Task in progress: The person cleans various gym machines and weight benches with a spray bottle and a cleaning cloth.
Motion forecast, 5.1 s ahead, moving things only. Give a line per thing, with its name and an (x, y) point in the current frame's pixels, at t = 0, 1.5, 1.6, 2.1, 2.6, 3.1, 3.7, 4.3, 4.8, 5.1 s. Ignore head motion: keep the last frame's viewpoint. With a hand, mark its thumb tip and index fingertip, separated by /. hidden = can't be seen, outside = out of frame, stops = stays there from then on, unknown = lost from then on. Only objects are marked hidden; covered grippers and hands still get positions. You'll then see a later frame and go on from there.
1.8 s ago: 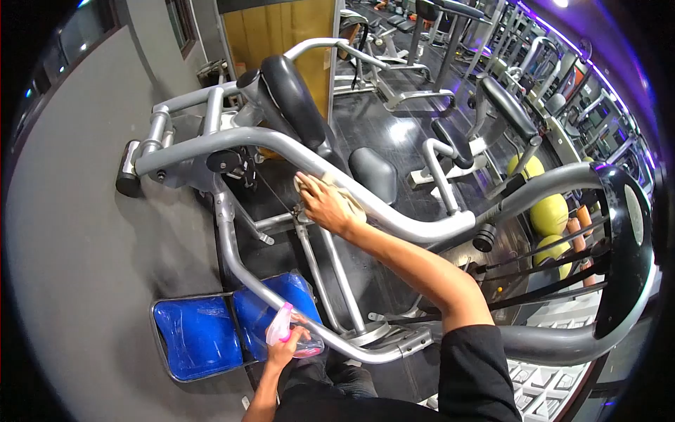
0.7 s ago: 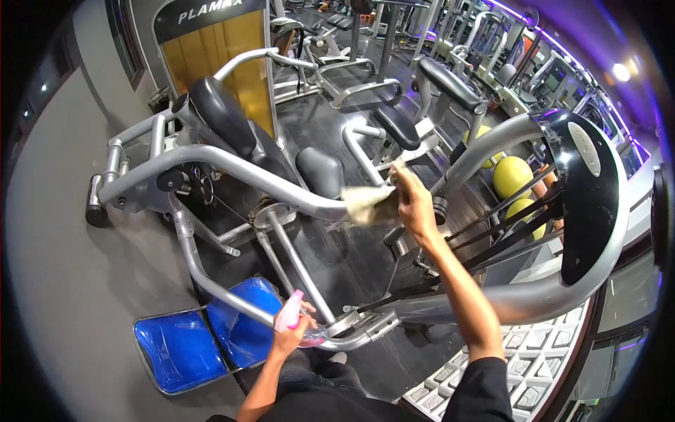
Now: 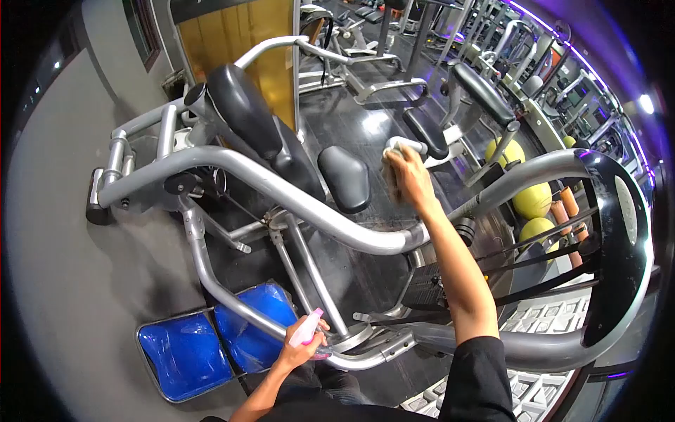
clear spray bottle with pink nozzle: (310, 333) (329, 382) (326, 375) (318, 365) (325, 365) (323, 389) (322, 393) (326, 378) (312, 357) (297, 320)
beige cleaning cloth: (394, 169) (368, 352) (364, 352) (363, 318) (341, 340) (352, 341) (331, 325) (314, 311) stops
left hand: (320, 334)/(322, 318) (338, 376)/(337, 367) (335, 368)/(334, 359) (342, 358)/(343, 352) (338, 358)/(336, 351) (331, 387)/(329, 383) (325, 389)/(321, 385) (330, 376)/(325, 369) (322, 356)/(313, 348) (307, 319)/(295, 307)
right hand: (396, 164)/(390, 152) (370, 355)/(364, 348) (368, 346)/(363, 339) (368, 316)/(366, 308) (345, 350)/(336, 349) (362, 344)/(354, 349) (345, 351)/(342, 351) (329, 315)/(319, 313) (330, 311)/(319, 310) (342, 319)/(335, 318)

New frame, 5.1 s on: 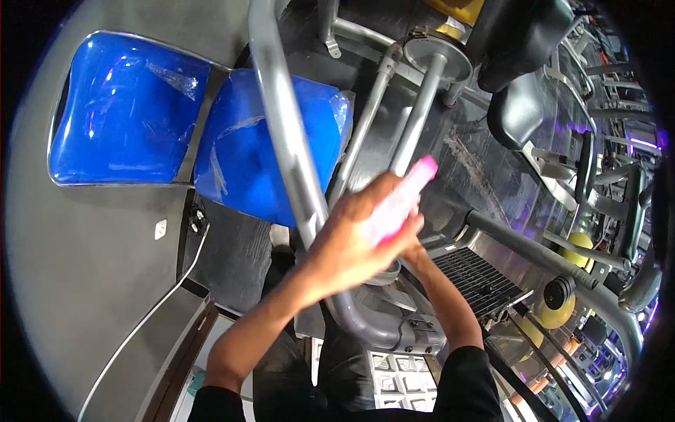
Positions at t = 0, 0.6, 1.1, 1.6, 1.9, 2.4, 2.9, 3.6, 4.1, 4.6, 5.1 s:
clear spray bottle with pink nozzle: (394, 207) (351, 163) (346, 162) (351, 162) (350, 160) (348, 163) (348, 165) (358, 121) (363, 123) (362, 131) (362, 136)
beige cleaning cloth: (368, 189) (375, 197) (373, 206) (377, 206) (400, 142) hidden hidden hidden (436, 61) (409, 157) (399, 158)
left hand: (415, 224)/(423, 177) (360, 179)/(373, 172) (359, 176)/(369, 173) (366, 176)/(378, 170) (369, 175)/(380, 170) (372, 181)/(381, 178) (365, 185)/(378, 179) (377, 127)/(385, 108) (388, 129)/(396, 112) (384, 145)/(395, 126) (379, 147)/(384, 137)
right hand: (380, 229)/(373, 219) (394, 196)/(386, 185) (391, 197)/(379, 188) (373, 225)/(371, 212) (403, 160)/(403, 151) (377, 218)/(374, 213) (376, 235)/(370, 225) (413, 143)/(411, 132) (440, 67)/(441, 63) (410, 168)/(406, 153) (402, 174)/(397, 159)

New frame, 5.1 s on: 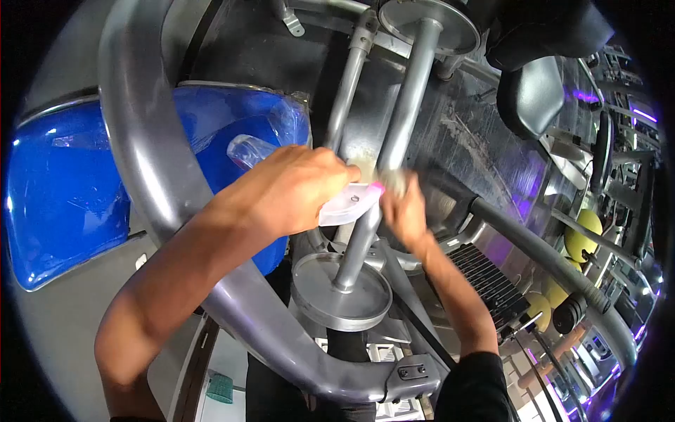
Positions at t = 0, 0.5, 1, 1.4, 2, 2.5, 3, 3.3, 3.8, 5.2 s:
clear spray bottle with pink nozzle: (311, 185) (312, 181) (315, 196) (321, 190) outside (222, 374) (276, 329) (275, 319) (242, 332) outside
beige cleaning cloth: (382, 175) (376, 163) (388, 177) (348, 290) (316, 340) (276, 395) (325, 339) (329, 315) (302, 297) (344, 413)
left hand: (339, 201)/(349, 177) (322, 202)/(341, 183) (322, 221)/(350, 207) (329, 216)/(353, 202) outside (231, 371)/(234, 372) (292, 331)/(289, 326) (285, 319)/(284, 316) (252, 334)/(251, 332) outside
right hand: (388, 195)/(380, 178) (383, 184)/(383, 171) (384, 205)/(380, 201) (358, 295)/(355, 288) (364, 290)/(363, 281) (281, 405)/(285, 394) (336, 343)/(341, 337) (331, 326)/(333, 321) (313, 314)/(315, 308) (353, 419)/(356, 408)

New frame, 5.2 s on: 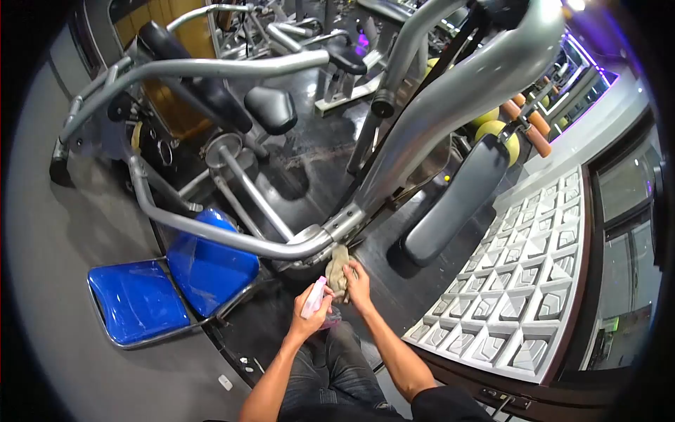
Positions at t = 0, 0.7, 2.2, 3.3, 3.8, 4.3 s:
clear spray bottle with pink nozzle: (319, 303) (429, 262) (451, 189) (455, 205) (466, 196) (466, 197)
beige cleaning cloth: (339, 271) (415, 265) (446, 186) (431, 163) (422, 167) (445, 167)
left hand: (331, 296)/(331, 292) (439, 260)/(440, 247) (452, 185)/(449, 181) (454, 203)/(452, 196) (463, 192)/(459, 183) (463, 197)/(452, 184)
right hand: (344, 266)/(344, 264) (424, 261)/(410, 254) (449, 179)/(443, 177) (430, 161)/(430, 155) (423, 151)/(420, 149) (443, 155)/(434, 158)

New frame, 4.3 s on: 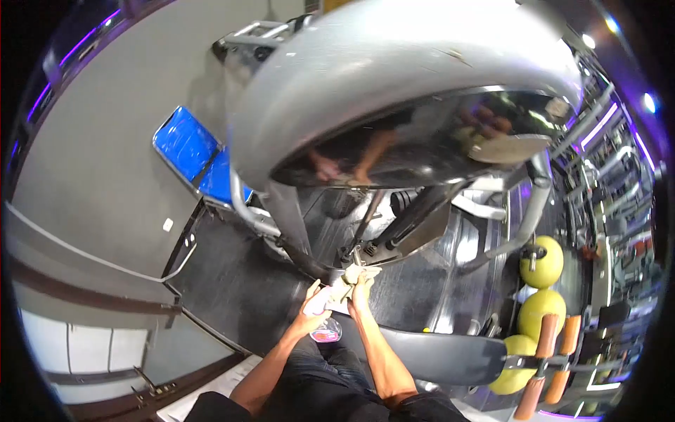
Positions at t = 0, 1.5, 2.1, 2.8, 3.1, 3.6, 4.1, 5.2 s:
clear spray bottle with pink nozzle: (326, 311) (368, 326) (376, 317) (369, 301) (379, 302) (395, 300) (412, 297) (410, 299)
beige cleaning cloth: (356, 283) (326, 323) (321, 317) (312, 268) (327, 278) (349, 277) (345, 273) (377, 262)
left hand: (327, 310)/(327, 288) (321, 326)/(316, 320) (307, 316)/(301, 310) (307, 262)/(298, 258) (328, 265)/(316, 262) (356, 270)/(344, 269) (356, 262)/(341, 268) (393, 261)/(394, 258)
right hand: (363, 271)/(364, 269) (361, 331)/(368, 299) (375, 322)/(370, 291) (368, 308)/(356, 296) (378, 307)/(367, 292) (392, 307)/(384, 290) (411, 304)/(403, 286) (409, 307)/(401, 288)

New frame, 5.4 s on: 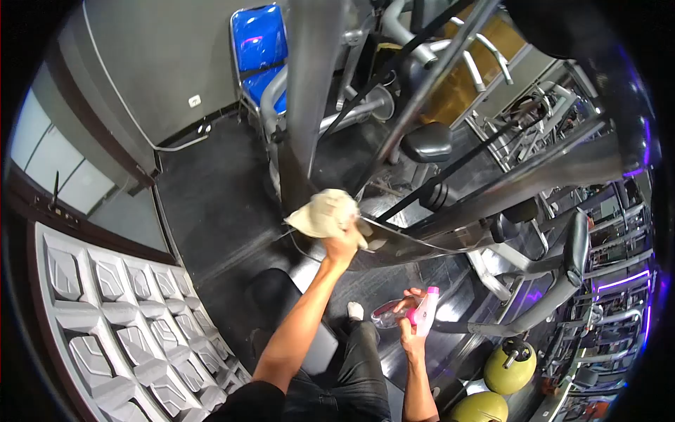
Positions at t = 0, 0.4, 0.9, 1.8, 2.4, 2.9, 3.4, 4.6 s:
clear spray bottle with pink nozzle: (411, 312) (445, 325) (514, 318) (619, 270) (651, 242) (647, 253) (640, 197) hidden
beige cleaning cloth: (326, 215) (371, 227) (498, 263) (604, 224) (620, 211) (588, 219) (638, 185) (628, 163)
left hand: (363, 226)/(360, 218) (381, 243)/(383, 229) (498, 260)/(487, 234) (622, 271)/(623, 202) (650, 233)/(649, 181) (643, 255)/(650, 218) (638, 192)/(638, 166) unknown
right hand: (401, 319)/(413, 289) (433, 333)/(449, 301) (493, 317)/(531, 284) (607, 255)/(599, 224) (622, 227)/(623, 212) (596, 226)/(588, 204) (635, 206)/(643, 190) (629, 180)/(632, 173)

